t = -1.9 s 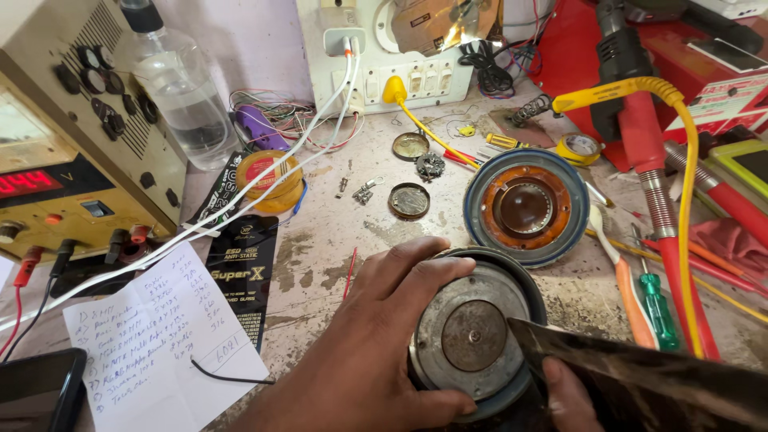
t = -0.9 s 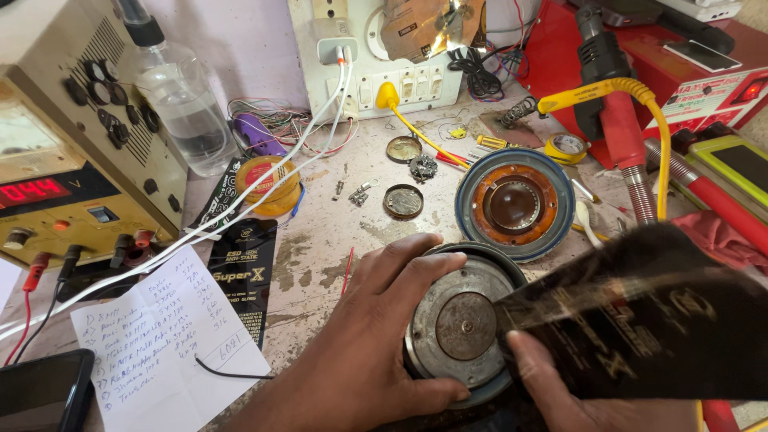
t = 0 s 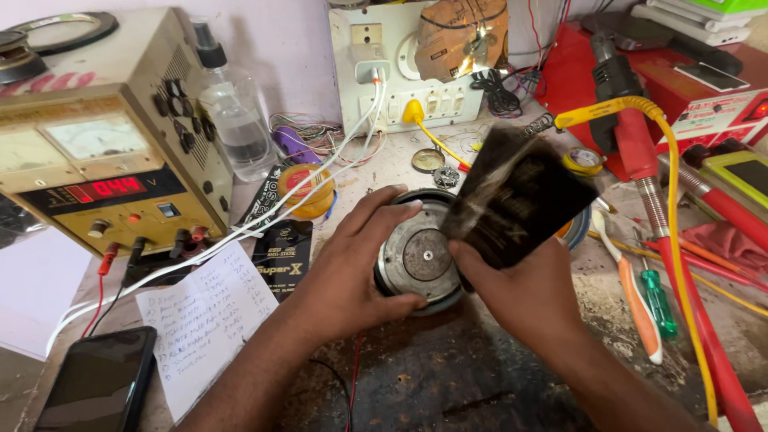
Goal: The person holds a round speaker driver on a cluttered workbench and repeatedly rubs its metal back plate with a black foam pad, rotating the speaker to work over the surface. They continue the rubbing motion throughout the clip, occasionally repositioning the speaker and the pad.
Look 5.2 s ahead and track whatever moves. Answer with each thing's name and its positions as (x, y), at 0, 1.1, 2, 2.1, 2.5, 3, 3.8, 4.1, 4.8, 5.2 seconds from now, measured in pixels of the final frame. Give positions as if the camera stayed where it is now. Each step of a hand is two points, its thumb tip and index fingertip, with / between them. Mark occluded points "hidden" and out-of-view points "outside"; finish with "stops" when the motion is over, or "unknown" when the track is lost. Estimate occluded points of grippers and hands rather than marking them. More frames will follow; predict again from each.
round metal speaker driver magnet: (426, 253) (430, 250) (430, 255) (431, 255) (439, 256) (449, 251) (453, 258) (461, 255) (465, 261) (454, 245)
black flexible sheet with gold print: (516, 198) (467, 310) (462, 343) (481, 346) (522, 266) (471, 300) (518, 296) (562, 257) (524, 270) (463, 328)
left hand: (415, 308)/(416, 205) (420, 304)/(420, 198) (402, 287)/(438, 220) (407, 281)/(438, 218) (408, 244)/(428, 213) (433, 239)/(450, 217) (434, 249)/(453, 196) (429, 278)/(459, 201) (433, 254)/(471, 210) (432, 251)/(462, 200)
right hand: (458, 241)/(461, 229) (462, 269)/(432, 250) (461, 279)/(430, 260) (464, 274)/(436, 258) (466, 254)/(471, 241) (481, 261)/(474, 248) (487, 268)/(477, 247) (491, 256)/(495, 240) (498, 259)/(499, 240) (492, 276)/(464, 246)

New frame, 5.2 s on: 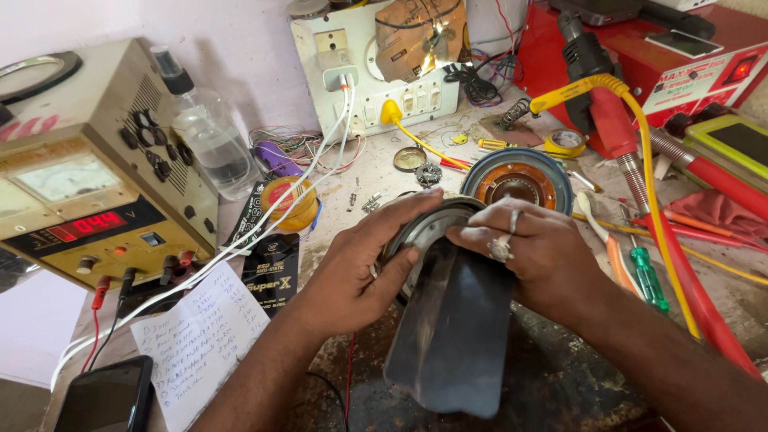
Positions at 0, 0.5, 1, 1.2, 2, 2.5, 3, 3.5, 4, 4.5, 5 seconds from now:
round metal speaker driver magnet: (432, 244) (443, 255) (442, 243) (439, 252) (438, 246) (448, 259) (435, 251) (438, 253) (440, 250) (443, 240) (449, 236)
black flexible sheet with gold print: (454, 326) (501, 296) (468, 366) (498, 351) (485, 377) (529, 322) (471, 340) (502, 251) (501, 304) (464, 300) (497, 299)
left hand: (411, 252)/(434, 197) (416, 254)/(449, 214) (431, 255)/(462, 213) (437, 256)/(462, 214) (431, 253)/(456, 210) (434, 251)/(457, 210) (424, 245)/(442, 204) (415, 235)/(430, 195) (438, 267)/(442, 199) (428, 273)/(425, 193) (439, 291)/(432, 195)
right hand: (478, 270)/(445, 243) (477, 285)/(465, 243) (476, 303)/(450, 285) (493, 272)/(471, 251) (472, 304)/(443, 283) (482, 272)/(472, 237) (479, 264)/(458, 245) (467, 253)/(472, 234) (490, 266)/(474, 235) (484, 269)/(469, 233) (493, 267)/(484, 231)

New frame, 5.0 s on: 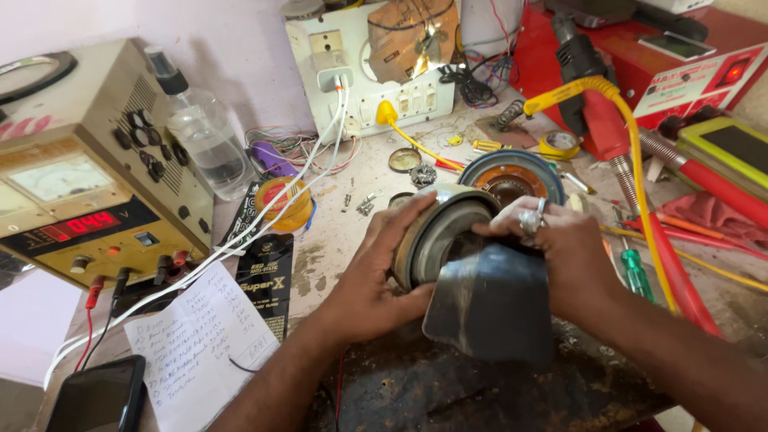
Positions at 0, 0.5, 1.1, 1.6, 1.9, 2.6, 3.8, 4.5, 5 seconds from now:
round metal speaker driver magnet: (442, 238) (431, 251) (426, 237) (436, 247) (435, 244) (436, 247) (439, 243) (444, 239) (443, 251)
black flexible sheet with gold print: (490, 300) (513, 239) (431, 283) (479, 292) (439, 310) (487, 258) (486, 346) (462, 377) (537, 322)
left hand: (432, 292)/(425, 196) (417, 248)/(409, 191) (408, 249)/(409, 194) (429, 290)/(422, 195) (427, 294)/(422, 194) (422, 245)/(424, 191) (432, 250)/(434, 196) (437, 248)/(442, 199) (438, 244)/(440, 197)
right hand: (486, 268)/(477, 232) (468, 268)/(480, 262) (475, 264)/(460, 234) (480, 281)/(475, 251) (476, 277)/(469, 243) (471, 255)/(481, 254) (485, 275)/(468, 252) (471, 296)/(453, 282) (486, 267)/(477, 237)

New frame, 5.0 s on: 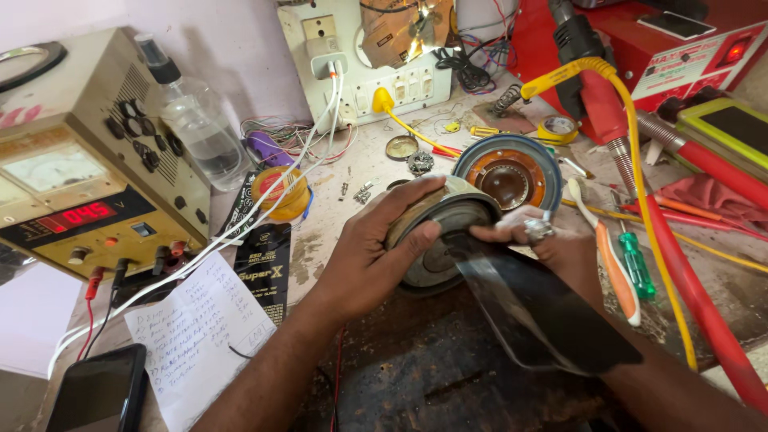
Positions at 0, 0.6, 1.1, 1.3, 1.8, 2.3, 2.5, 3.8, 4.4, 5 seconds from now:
round metal speaker driver magnet: (439, 236) (443, 225) (435, 227) (443, 220) (442, 229) (439, 221) (439, 227) (429, 227) (422, 229) (411, 236)
black flexible sheet with gold print: (534, 306) (484, 356) (484, 315) (491, 355) (531, 290) (507, 347) (504, 307) (543, 216) (473, 302) (438, 262)
left hand: (433, 230)/(436, 183) (439, 215)/(445, 173) (440, 208)/(443, 169) (440, 208)/(446, 169) (438, 208)/(440, 170) (439, 206)/(444, 167) (433, 206)/(434, 168) (412, 203)/(409, 168) (406, 212)/(398, 172) (402, 212)/(388, 176)
right hand: (483, 253)/(474, 222) (466, 272)/(447, 259) (476, 235)/(450, 222) (465, 272)/(448, 259) (481, 245)/(468, 213) (470, 266)/(450, 251) (471, 240)/(464, 218) (464, 227)/(477, 201) (459, 238)/(436, 229) (441, 255)/(437, 216)

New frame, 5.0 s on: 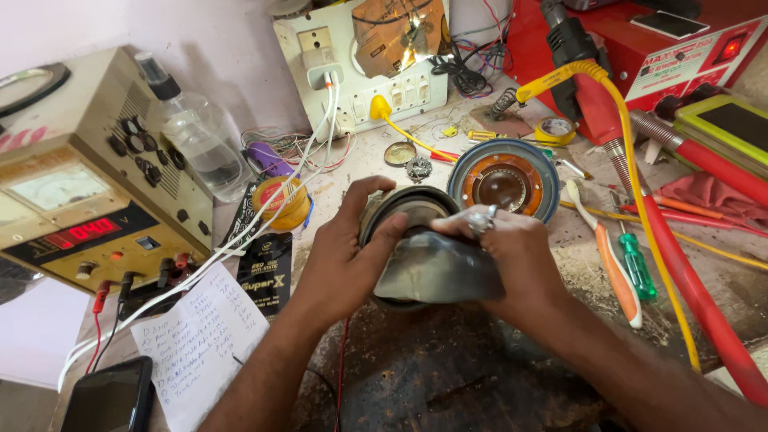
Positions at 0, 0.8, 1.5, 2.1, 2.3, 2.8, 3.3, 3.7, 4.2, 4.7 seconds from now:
round metal speaker driver magnet: (410, 244) (398, 241) (391, 251) (395, 248) (389, 252) (390, 252) (384, 254) (381, 259) (378, 257) (375, 261)
black flexible sheet with gold print: (438, 269) (420, 251) (454, 218) (478, 216) (479, 226) (464, 223) (455, 205) stops
left hand: (400, 220)/(386, 185) (380, 224)/(374, 188) (374, 222)/(363, 189) (379, 234)/(381, 185) (379, 252)/(380, 187) (383, 242)/(380, 195) (376, 241)/(371, 192) (373, 248)/(371, 199) (363, 234)/(365, 201) (370, 291)/(362, 200)
right hand: (441, 261)/(436, 223) (427, 252)/(421, 218) (419, 236)/(423, 231) (428, 242)/(432, 226) (423, 246)/(428, 229) (424, 250)/(431, 234) (418, 257)/(422, 248) (415, 253)/(417, 243) (413, 258)/(415, 254) (410, 259)/(414, 255)

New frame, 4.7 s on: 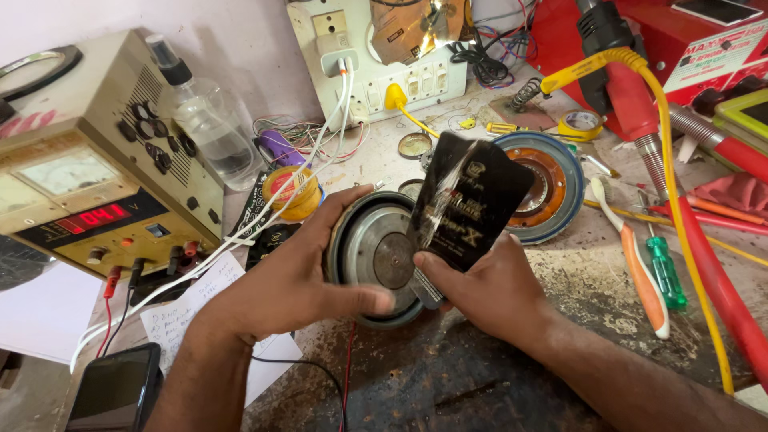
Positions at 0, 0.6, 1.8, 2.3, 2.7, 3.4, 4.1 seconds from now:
round metal speaker driver magnet: (385, 258) (387, 266) (382, 263) (389, 264) (392, 268) (396, 269) (403, 272)
black flexible sheet with gold print: (466, 204) (461, 222) (409, 330) (402, 325) (460, 229) (471, 255) (470, 267)
left hand: (379, 290)/(374, 194) (375, 252)/(378, 205) (375, 233)/(392, 201) (384, 238)/(397, 204) (383, 238)/(395, 202) (388, 247)/(394, 200) (397, 244)/(404, 200)
right hand: (422, 256)/(425, 252) (422, 268)/(429, 255) (415, 275)/(393, 258) (433, 282)/(411, 249) (431, 280)/(428, 258) (428, 298)/(425, 297) (439, 275)/(440, 261)

